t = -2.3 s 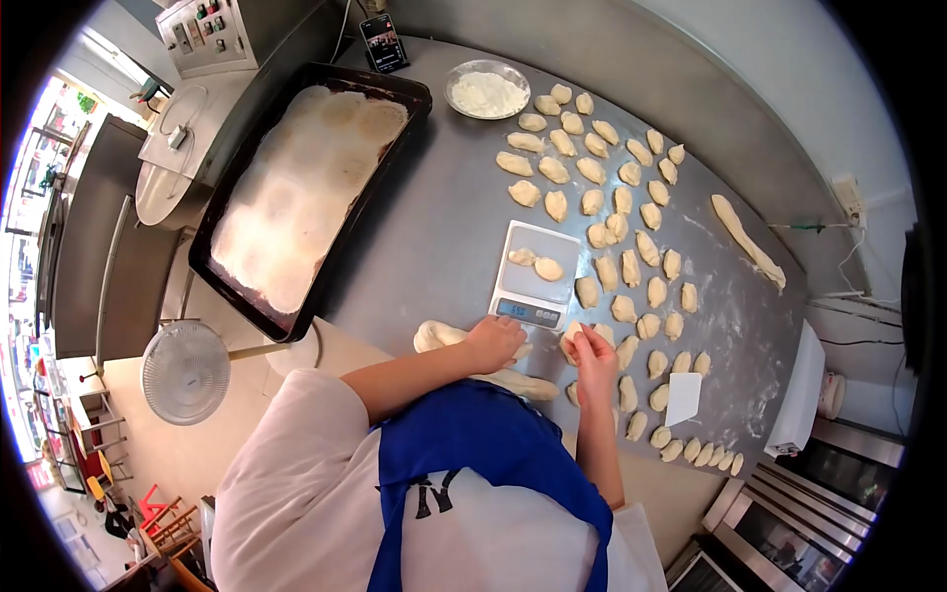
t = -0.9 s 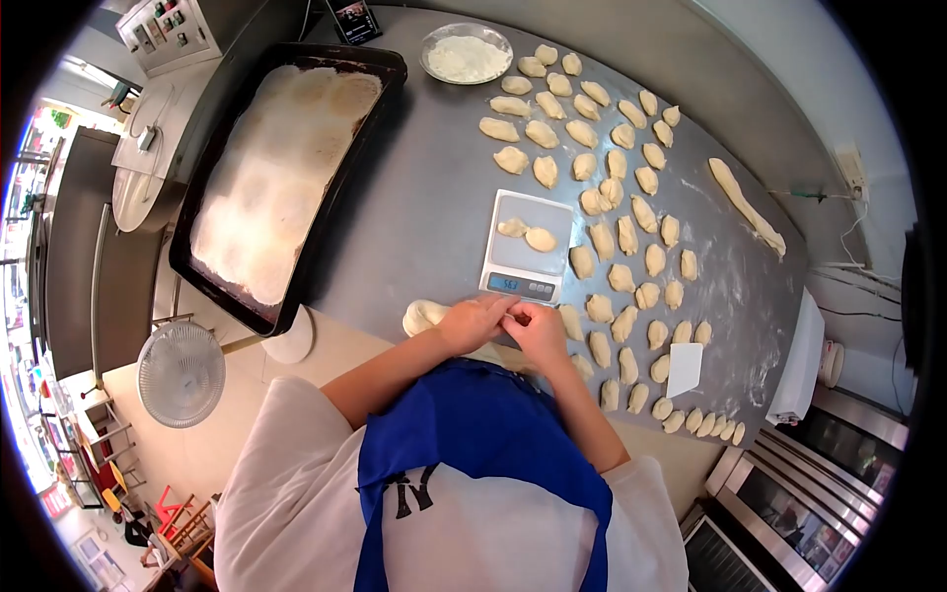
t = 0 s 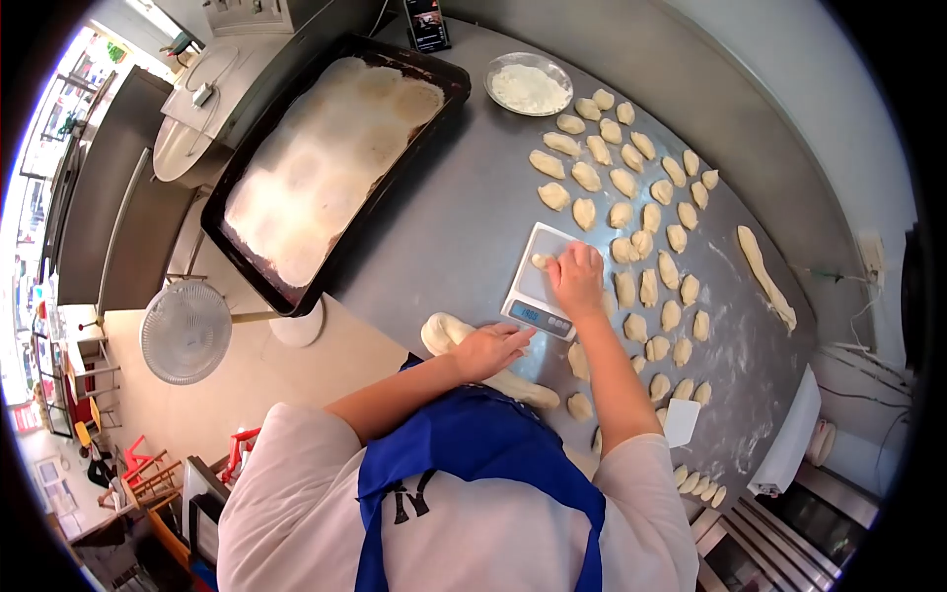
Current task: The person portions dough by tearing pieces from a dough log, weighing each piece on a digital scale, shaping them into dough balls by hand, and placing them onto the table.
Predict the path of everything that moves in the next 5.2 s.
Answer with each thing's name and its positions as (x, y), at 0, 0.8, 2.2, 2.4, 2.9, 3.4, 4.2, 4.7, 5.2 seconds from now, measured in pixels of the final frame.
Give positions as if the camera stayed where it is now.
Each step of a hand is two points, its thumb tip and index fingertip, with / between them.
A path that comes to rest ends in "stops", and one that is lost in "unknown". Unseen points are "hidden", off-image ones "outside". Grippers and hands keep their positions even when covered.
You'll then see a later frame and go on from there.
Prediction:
white plastic dough scraper: (681, 422) (681, 422) (681, 422) (681, 422) (681, 422) (681, 422) (681, 422) (684, 426) (441, 214)
long folded dough log: (447, 336) (457, 342) (470, 360) (470, 360) (470, 360) (470, 360) (482, 352) (467, 347) (461, 347)
rounded dough piece: (567, 272) (565, 286) (504, 307) (499, 319) (531, 334) (526, 356) (701, 365) stops
left hand: (519, 357)/(534, 328) (501, 366)/(517, 346) (506, 298)/(515, 294) (496, 291)/(511, 290) (534, 333)/(548, 327) (534, 387)/(551, 328) (523, 372)/(534, 344) (499, 365)/(493, 337) (499, 343)/(495, 321)
right hand: (544, 271)/(556, 265) (638, 355)/(632, 360) (522, 298)/(526, 292) (500, 325)/(503, 319) (521, 345)/(533, 327) (533, 369)/(539, 348) (709, 375)/(723, 372) (693, 414)/(704, 415) (505, 341)/(500, 313)

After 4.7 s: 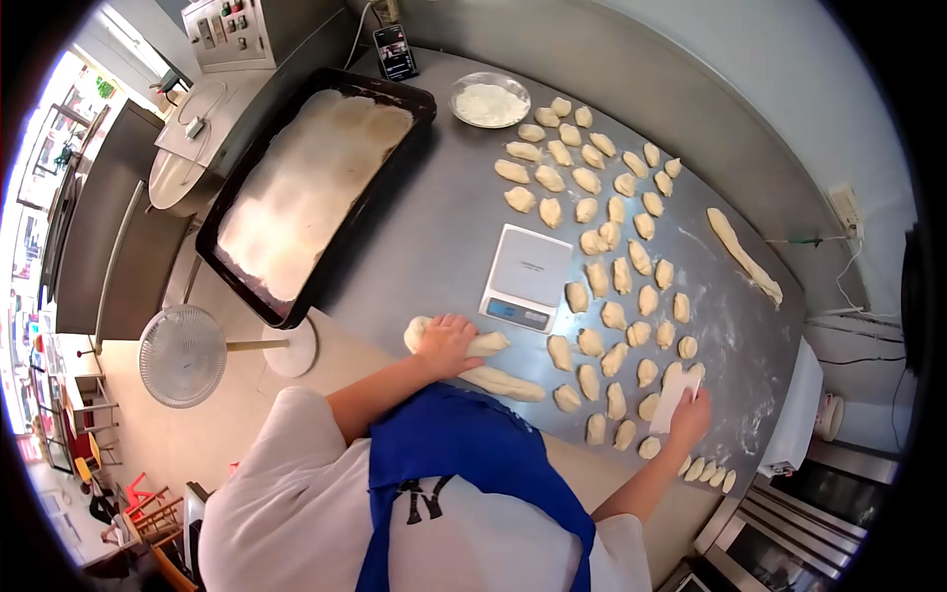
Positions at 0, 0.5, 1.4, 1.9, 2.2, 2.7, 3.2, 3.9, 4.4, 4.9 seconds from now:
white plastic dough scraper: (673, 400) (412, 214) stops
long folded dough log: (448, 345) (441, 344) (462, 355) (452, 354) (463, 341) (465, 347) (466, 356) (469, 362) (461, 348) (459, 354)
small dough piece: hidden hidden hidden (471, 315) (489, 287) (519, 241) stops
small dough piece: hidden hidden hidden hidden hidden hidden hidden hidden (492, 284) (532, 271)
left hand: (481, 361)/(472, 334) (478, 338)/(473, 319) (495, 368)/(491, 360) (485, 348)/(478, 340) (471, 339)/(470, 316) (463, 351)/(469, 330) (485, 362)/(485, 344) (503, 365)/(493, 354) (490, 348)/(495, 330) (484, 335)/(486, 323)
right hand: (684, 392)/(695, 392) (482, 334)/(475, 307) (505, 353)/(507, 347) (468, 339)/(473, 307) (500, 295)/(504, 271) (506, 354)/(506, 332) (508, 354)/(510, 343) (510, 353)/(514, 350) (469, 295)/(483, 252) (487, 339)/(486, 322)

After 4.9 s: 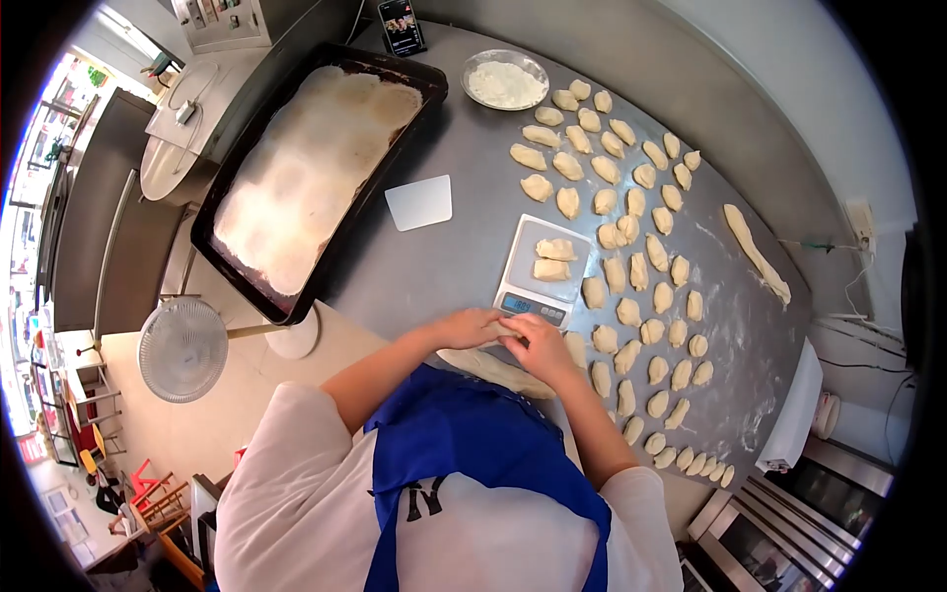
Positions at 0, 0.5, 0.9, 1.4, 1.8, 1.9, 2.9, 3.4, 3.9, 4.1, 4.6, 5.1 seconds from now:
long folded dough log: (473, 354) (476, 350) (475, 346) (471, 350) (481, 354) (487, 352) (512, 374) (504, 358) (496, 356) (492, 354) stops
small dough piece: (552, 269) (552, 269) (552, 269) (532, 263) (553, 294) (567, 309) (689, 426) stops
left hand: (498, 333)/(500, 318) (518, 359)/(514, 344) (521, 353)/(515, 334) (498, 354)/(499, 324) (494, 354)/(491, 325) (496, 354)/(492, 325) (526, 369)/(528, 341) (508, 367)/(511, 346) (521, 373)/(516, 356) (527, 365)/(516, 346) (506, 350)/(500, 329) (512, 351)/(506, 336)
right hand: (503, 340)/(503, 322) (521, 350)/(526, 341) (514, 305)/(526, 304) (512, 272)/(521, 266) (551, 305)/(566, 285) (568, 316)/(585, 299) (522, 357)/(528, 330) (529, 359)/(530, 348) (530, 370)/(532, 364) (536, 327)/(533, 330) (589, 262)/(600, 261) (519, 343)/(523, 331)

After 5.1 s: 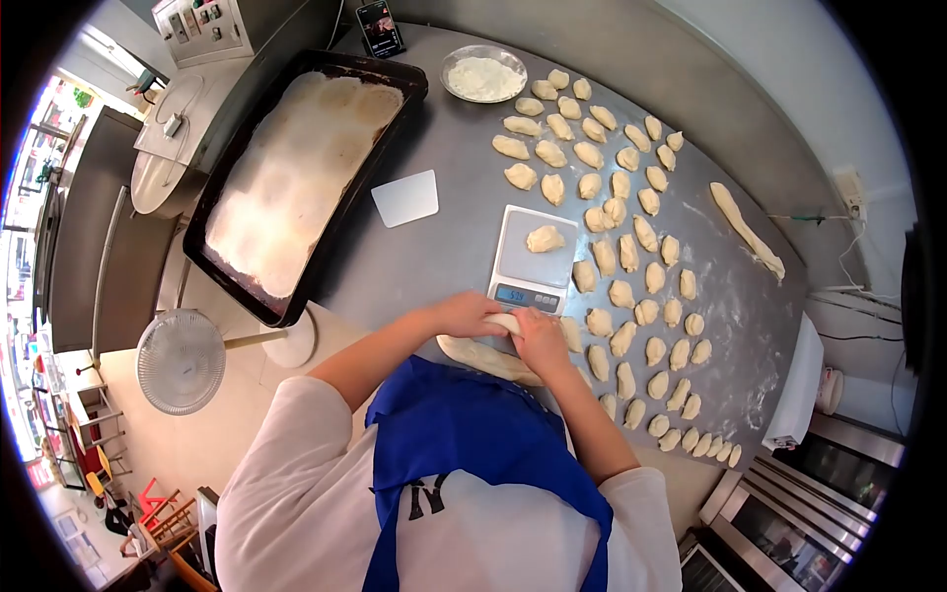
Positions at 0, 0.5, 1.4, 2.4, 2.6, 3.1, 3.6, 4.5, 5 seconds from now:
long folded dough log: (479, 340) (472, 348) (465, 331) (492, 343) (506, 353) (488, 340) (486, 344) stops
small dough piece: (545, 238) (545, 238) (542, 237) (707, 381) stops
small dough piece: hidden hidden (530, 254) (530, 254) (530, 254) (530, 254) (527, 293) (535, 221) (535, 221)
left hand: (505, 337)/(499, 324) (508, 360)/(495, 354) (463, 333)/(447, 307) (489, 341)/(480, 334) (504, 353)/(501, 344) (478, 328)/(483, 306) (529, 306)/(533, 285) (524, 344)/(514, 321) (511, 348)/(511, 329)
right hand: (512, 330)/(515, 318) (508, 345)/(512, 337) (544, 234)/(547, 223) (685, 335)/(692, 330) (514, 352)/(517, 319) (535, 290)/(537, 277) (531, 292)/(534, 289) (588, 308)/(578, 312) (535, 299)/(543, 287)

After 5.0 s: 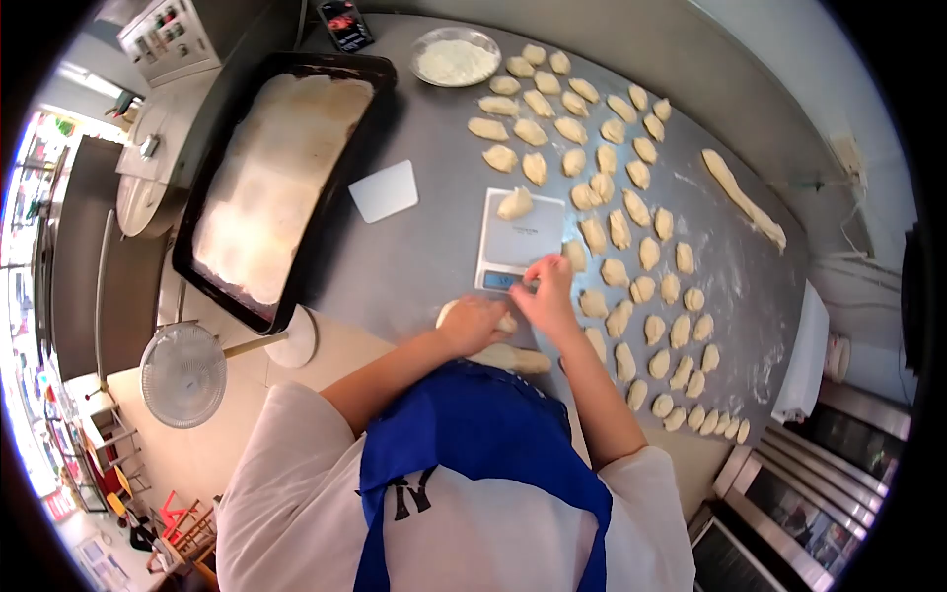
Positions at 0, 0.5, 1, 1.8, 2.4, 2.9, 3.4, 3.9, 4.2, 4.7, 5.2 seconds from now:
long folded dough log: (481, 337) (469, 330) (482, 325) (456, 332) (453, 334) (449, 326) (453, 337) (458, 324) (460, 318) (469, 323) (469, 323)
small dough piece: (515, 204) (566, 238) (723, 389) (712, 392) stops
oblong dough piece: hidden hidden hidden hidden hidden (510, 230) (522, 235) (522, 235) (522, 235) (506, 283) (512, 261)
left hand: (501, 337)/(501, 317) (459, 329)/(440, 301) (481, 311)/(481, 311) (460, 336)/(466, 310) (500, 333)/(491, 330) (497, 334)/(497, 303) (493, 324)/(480, 319) (481, 345)/(484, 328) (488, 350)/(486, 332) (510, 299)/(520, 260) (548, 275)/(537, 225)
right hand: (522, 285)/(529, 273) (563, 251)/(573, 224) (719, 385)/(724, 391) (500, 329)/(503, 317) (517, 321)/(522, 319) (496, 248)/(504, 210) (498, 325)/(496, 305) (500, 349)/(504, 337) (538, 271)/(543, 256) (505, 288)/(505, 280) (519, 305)/(520, 294)

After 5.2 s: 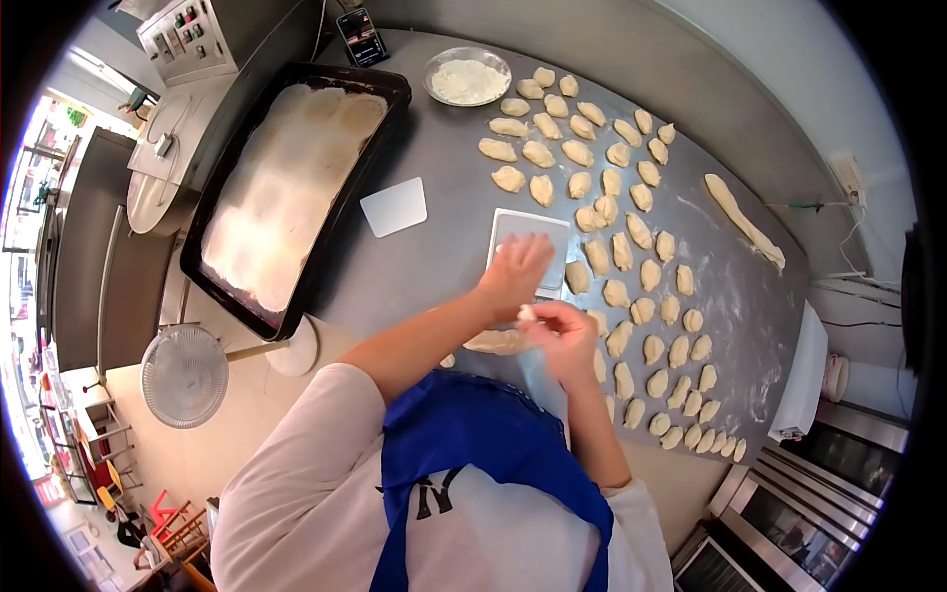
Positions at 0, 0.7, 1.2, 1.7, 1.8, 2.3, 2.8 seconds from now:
long folded dough log: (481, 342) (469, 331) (477, 332) (482, 332) (482, 330) (463, 333) (454, 336)
oblong dough piece: (517, 280) (525, 252) (536, 258) (713, 288) (721, 290) (704, 296) (704, 296)
left hand: (551, 294)/(543, 246) (521, 346)/(513, 323) (498, 357)/(505, 330) (505, 355)/(505, 329) (507, 347)/(501, 324) (506, 348)/(504, 323) (512, 360)/(501, 352)
right hand: (523, 322)/(525, 312) (536, 317)/(536, 324) (538, 273)/(538, 252) (709, 292)/(717, 291) (694, 278)/(704, 271) (506, 341)/(503, 309) (520, 343)/(522, 339)

